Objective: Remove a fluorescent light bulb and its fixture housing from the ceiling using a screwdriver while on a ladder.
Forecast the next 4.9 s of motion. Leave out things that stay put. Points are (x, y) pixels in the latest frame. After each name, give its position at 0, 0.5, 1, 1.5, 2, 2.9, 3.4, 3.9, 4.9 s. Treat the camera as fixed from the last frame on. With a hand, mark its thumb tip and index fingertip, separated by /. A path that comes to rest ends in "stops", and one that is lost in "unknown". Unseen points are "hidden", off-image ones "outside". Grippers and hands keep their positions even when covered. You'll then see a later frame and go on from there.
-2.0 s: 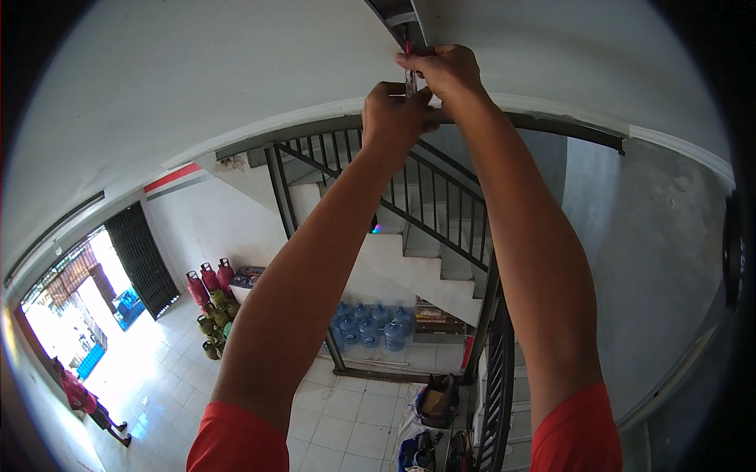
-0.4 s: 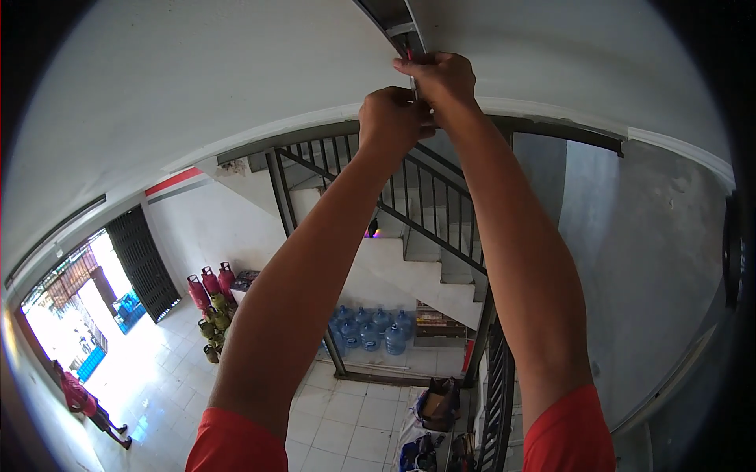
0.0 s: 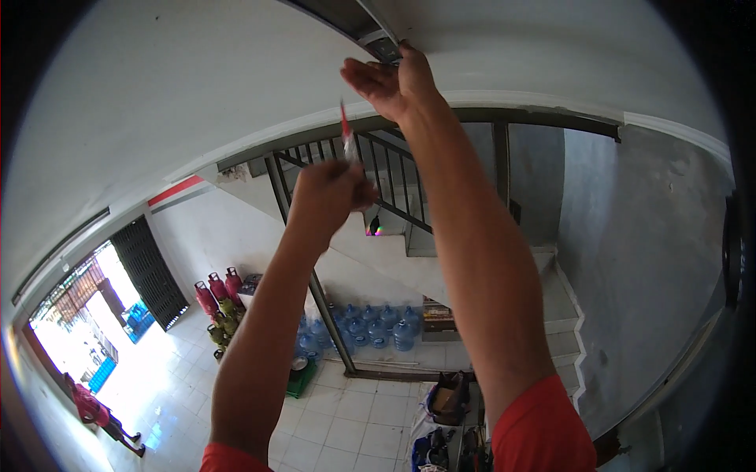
red and clear tester screwdriver: (348, 138) (232, 257) (214, 308) (297, 457) outside outside outside hidden hidden
left hand: (359, 166)/(365, 173) (242, 283)/(252, 288) (225, 337)/(238, 334) (305, 471)/(306, 468) outside outside outside unknown
right hand: (403, 46)/(368, 54) (399, 49)/(377, 39) (394, 114)/(382, 110) outside outside outside outside unknown

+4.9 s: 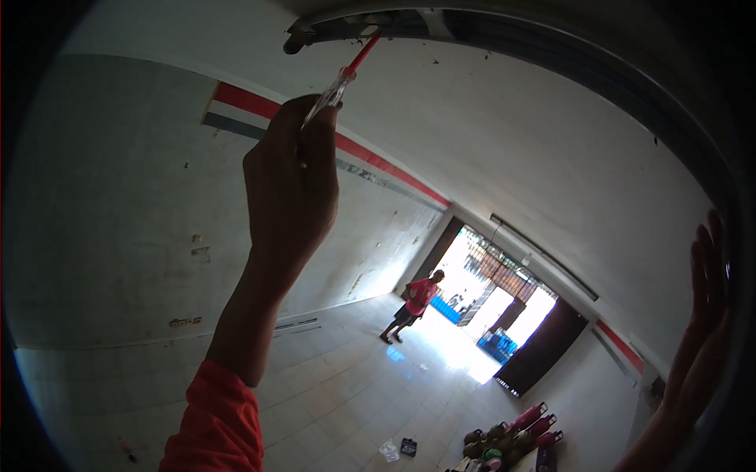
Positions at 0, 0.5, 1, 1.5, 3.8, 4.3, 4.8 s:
red and clear tester screwdriver: (344, 78) (353, 63) (340, 52) (320, 61) hidden hidden hidden
long metal fluorescent fixture housing: (591, 61) (591, 61) (591, 61) (591, 61) hidden (728, 266) (699, 273)
left hand: (331, 115)/(329, 110) (335, 93)/(334, 91) (326, 73)/(326, 72) (306, 81)/(306, 80) unknown

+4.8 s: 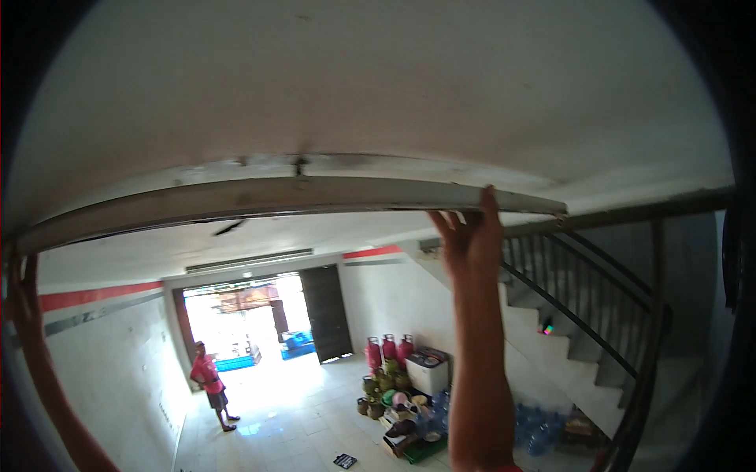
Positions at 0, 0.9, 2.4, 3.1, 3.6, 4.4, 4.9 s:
red and clear tester screwdriver: hidden hidden (438, 257) (447, 240) (452, 238) (449, 240) (439, 249)
long metal fluorescent fixture housing: (283, 196) (228, 202) (359, 123) stops
right hand: (493, 191)/(470, 185) (497, 179)/(477, 188) (454, 336)/(453, 313) (452, 330)/(453, 301) (453, 332)/(462, 299) (458, 321)/(447, 301) (448, 327)/(436, 307)

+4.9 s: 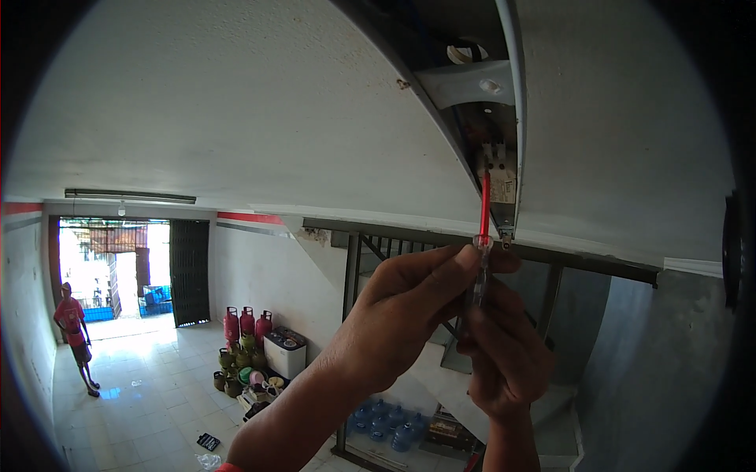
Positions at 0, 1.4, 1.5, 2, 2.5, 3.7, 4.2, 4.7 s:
left hand: (459, 248)/(500, 262) (455, 246)/(495, 257) (456, 244)/(497, 255) (453, 234)/(493, 249) (455, 259)/(479, 274) (176, 356)/(170, 323) (220, 465)/(224, 463) outside
right hand: (466, 335)/(466, 311) (461, 330)/(466, 306) (463, 328)/(468, 304) (456, 323)/(462, 299) (447, 364)/(461, 303) unknown

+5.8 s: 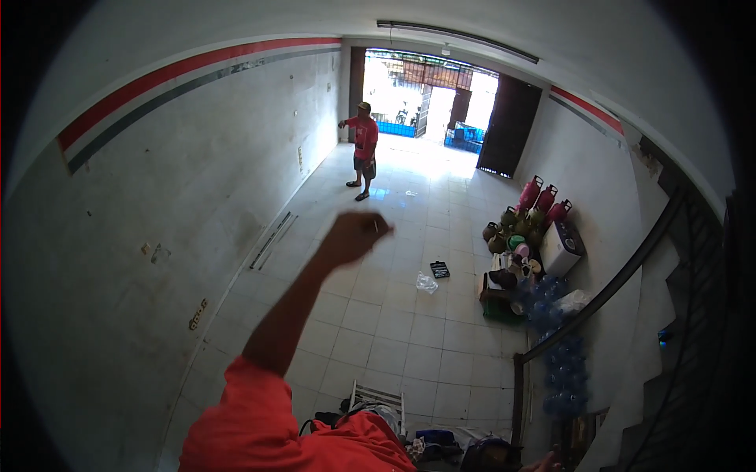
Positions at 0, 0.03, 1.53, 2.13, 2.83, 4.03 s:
left hand: (379, 216)/(363, 217) (393, 244)/(377, 248) (350, 182)/(347, 148) (95, 131)/(112, 55) unknown
right hand: (549, 452)/(541, 456) (555, 452)/(545, 458) (650, 437)/(635, 446) (692, 381)/(680, 381) unknown

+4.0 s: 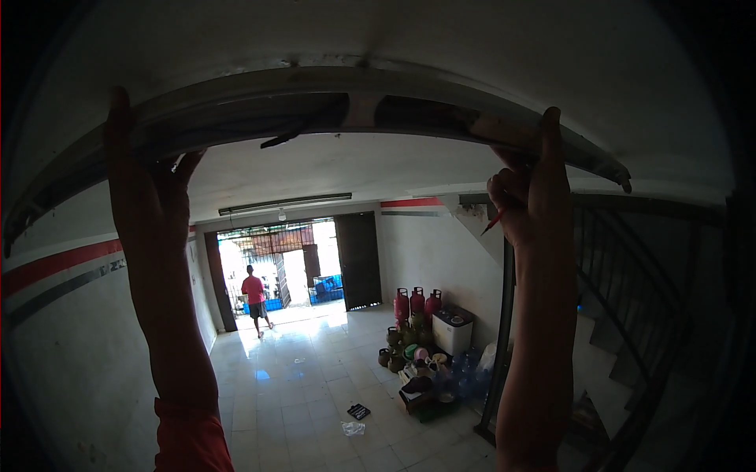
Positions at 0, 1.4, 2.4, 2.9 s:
red and clear tester screwdriver: (495, 221) (518, 216) (578, 258) (552, 190)
long metal fluorescent fixture housing: (319, 101) (320, 84) (357, 63) (357, 63)
left hand: (121, 114)/(124, 101) (141, 89)/(137, 63) (426, 164)/(426, 138) (465, 104)/(457, 94)
right hand: (554, 120)/(518, 141) (488, 166)/(482, 149) (591, 236)/(579, 224) (577, 224)/(577, 199)

